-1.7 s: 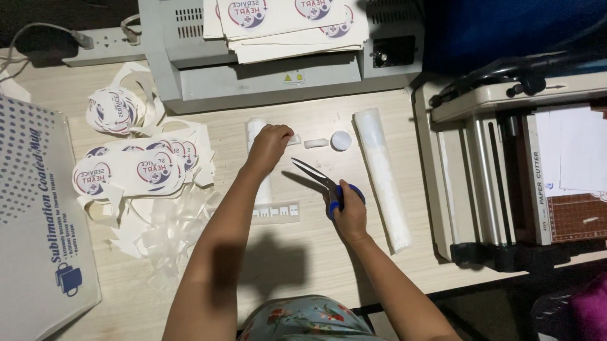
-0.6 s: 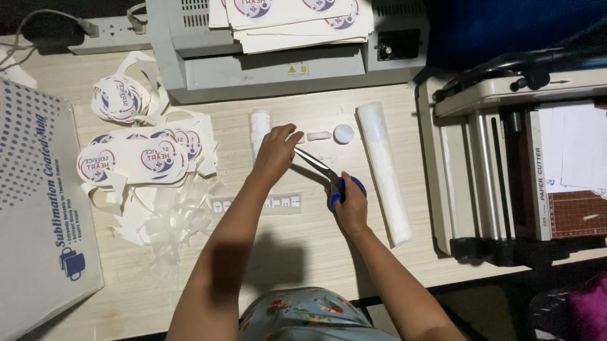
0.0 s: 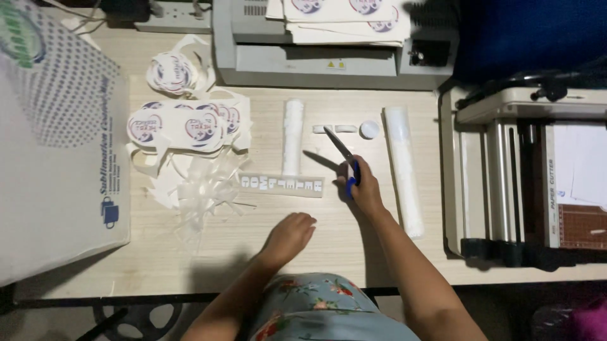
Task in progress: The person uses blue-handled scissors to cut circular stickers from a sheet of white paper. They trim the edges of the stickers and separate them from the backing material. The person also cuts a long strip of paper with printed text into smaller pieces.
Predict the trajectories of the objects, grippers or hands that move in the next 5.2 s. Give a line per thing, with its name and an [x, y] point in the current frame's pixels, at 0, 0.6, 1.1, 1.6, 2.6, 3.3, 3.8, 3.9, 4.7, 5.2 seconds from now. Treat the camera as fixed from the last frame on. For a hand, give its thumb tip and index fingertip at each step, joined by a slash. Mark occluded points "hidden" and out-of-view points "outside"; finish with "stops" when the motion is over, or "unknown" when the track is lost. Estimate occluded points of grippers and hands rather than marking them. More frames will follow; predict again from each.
blue-handled scissors: [348, 161] [330, 168] [329, 198] [302, 216] [302, 216] [309, 208] [311, 207] [313, 206] [320, 198] [326, 189]
short translucent strip with white COMPLETER lettering: [281, 184] [282, 155] [279, 112] [278, 110] [278, 109] [303, 122] [308, 135] [307, 134] [311, 147] [320, 163]
left hand: [312, 229]/[312, 223] [296, 208]/[292, 203] [281, 145]/[282, 156] [280, 146]/[271, 161] [280, 147]/[275, 161] [296, 159]/[289, 176] [302, 170]/[296, 182] [301, 171]/[299, 180] [306, 185]/[301, 189] [310, 198]/[310, 198]
right hand: [353, 180]/[358, 153] [310, 187]/[320, 164] [309, 223]/[321, 182] [299, 261]/[294, 212] [290, 251]/[293, 218] [297, 240]/[298, 208] [300, 239]/[297, 207] [296, 236]/[298, 208] [305, 223]/[307, 195] [312, 214]/[313, 190]

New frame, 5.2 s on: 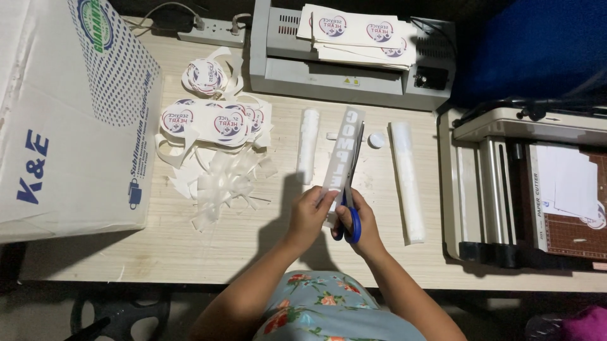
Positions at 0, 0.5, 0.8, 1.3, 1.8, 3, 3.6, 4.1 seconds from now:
blue-handled scissors: [349, 187] [350, 187] [356, 191] [379, 167] [373, 170] [329, 210] [330, 208] [333, 204]
short translucent strip with white COMPLETER lettering: [342, 165] [337, 181] [333, 191] [321, 200] [305, 145] [302, 114] [312, 120] [324, 128]
left hand: [334, 194]/[333, 195] [330, 205]/[331, 208] [321, 212]/[322, 215] [295, 194]/[298, 197] [334, 184]/[334, 175] [317, 170]/[317, 158] [321, 177]/[322, 163] [326, 185]/[330, 167]
right hand: [337, 206]/[335, 189] [340, 202]/[335, 192] [358, 201]/[344, 195] [363, 195]/[365, 170] [347, 180]/[363, 165] [327, 240]/[317, 215] [326, 237]/[319, 215] [330, 231]/[321, 209]

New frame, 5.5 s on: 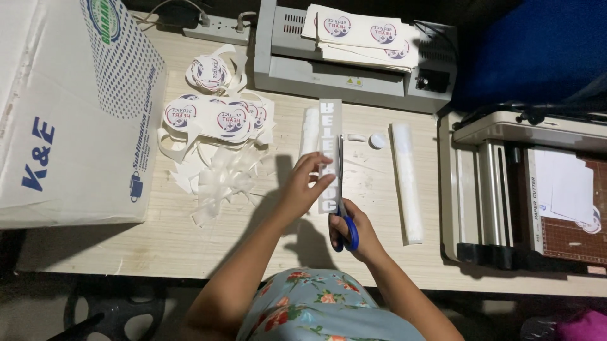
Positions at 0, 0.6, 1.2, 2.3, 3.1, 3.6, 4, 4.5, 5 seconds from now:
blue-handled scissors: [341, 198] [342, 199] [341, 200] [341, 195] [369, 209] stops
short translucent strip with white COMPLETER lettering: [330, 154] [332, 161] [333, 165] [328, 195] [310, 196] [307, 133] [304, 141] [302, 149] [305, 147]
left hand: [332, 176]/[331, 163] [338, 169]/[339, 157] [337, 174]/[339, 163] [333, 202]/[336, 191] [308, 192]/[303, 171] [308, 137]/[312, 125] [300, 149]/[307, 140] [294, 155]/[304, 146] [290, 159]/[303, 148]
right hand: [331, 215]/[329, 205] [332, 220]/[330, 200] [330, 217]/[327, 202] [334, 206]/[329, 199] [371, 223]/[378, 204] [368, 223]/[378, 203] [366, 222]/[378, 202] [368, 226]/[377, 204] [367, 227]/[377, 206]

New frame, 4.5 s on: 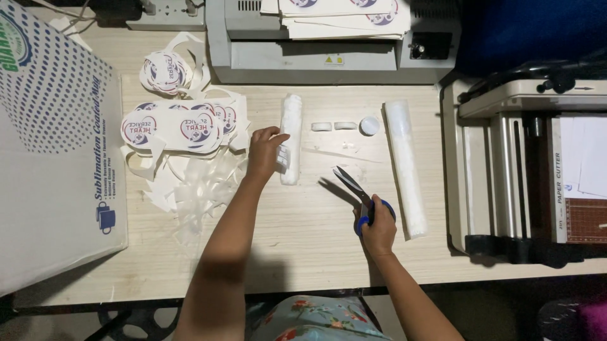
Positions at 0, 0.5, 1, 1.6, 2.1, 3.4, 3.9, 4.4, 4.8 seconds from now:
left hand: [277, 148]/[288, 137] [272, 156]/[285, 142] [294, 175]/[293, 173] [329, 213]/[333, 207] [268, 238]/[271, 225] [312, 201]/[299, 179] [336, 183]/[321, 154] [321, 208]/[306, 181] [321, 212]/[310, 186]
right hand: [367, 218]/[375, 195] [366, 219]/[376, 196] [363, 215]/[377, 196] [356, 213]/[380, 196] [361, 218]/[375, 198] [351, 215]/[375, 197] stops

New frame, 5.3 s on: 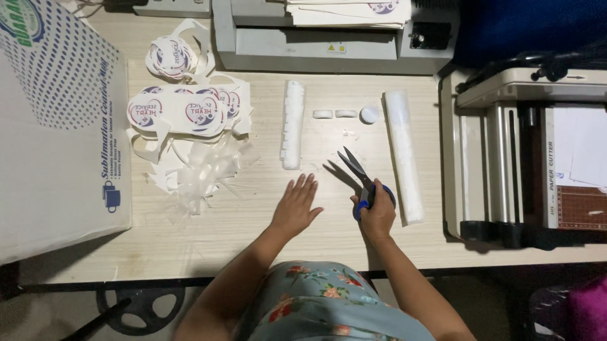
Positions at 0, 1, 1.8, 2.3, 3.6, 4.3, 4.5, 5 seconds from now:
blue-handled scissors: [367, 184] [316, 160] [310, 134] [334, 148] [351, 142] [377, 165] [416, 160] [423, 158]
left hand: [323, 208]/[315, 182] [290, 173]/[285, 152] [293, 172]/[293, 156] [294, 169]/[291, 155] [281, 177]/[270, 158] [282, 145]/[270, 129] [271, 162]/[263, 149] [285, 179]/[281, 166]
right hand: [354, 197]/[377, 178] [306, 177]/[320, 154] [302, 148]/[312, 132] [324, 161]/[334, 145] [348, 160]/[357, 138] [374, 187]/[382, 158] [408, 178]/[426, 155] [417, 180]/[428, 161]

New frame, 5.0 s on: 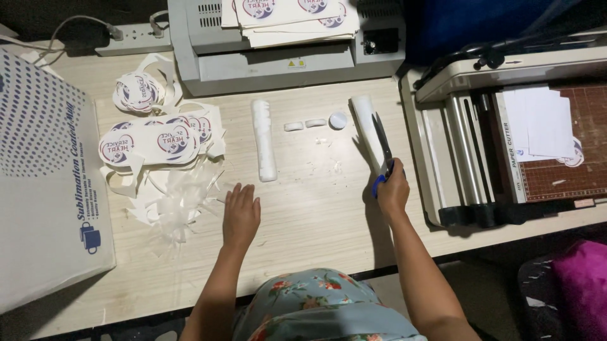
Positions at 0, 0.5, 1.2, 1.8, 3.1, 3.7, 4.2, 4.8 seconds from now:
blue-handled scissors: [387, 159] [385, 158] [327, 160] [345, 160] [284, 218] [283, 216] [285, 215] [292, 211]
long translucent strip with white text and circle: hidden [366, 188] [279, 202] [243, 190] [213, 180] [214, 178] [217, 177] [228, 179]
left hand: [257, 199]/[251, 187] [302, 200]/[294, 179] [280, 180]/[285, 184] [249, 190]/[278, 209] [246, 172]/[249, 162] [248, 169]/[253, 162] [249, 170]/[254, 161] [261, 175]/[265, 167]
right hand: [385, 181]/[392, 161] [366, 172]/[383, 158] [301, 186]/[311, 161] [319, 181]/[334, 158] [281, 267]/[272, 208] [275, 256]/[273, 212] [274, 251]/[276, 215] [278, 242]/[282, 213]

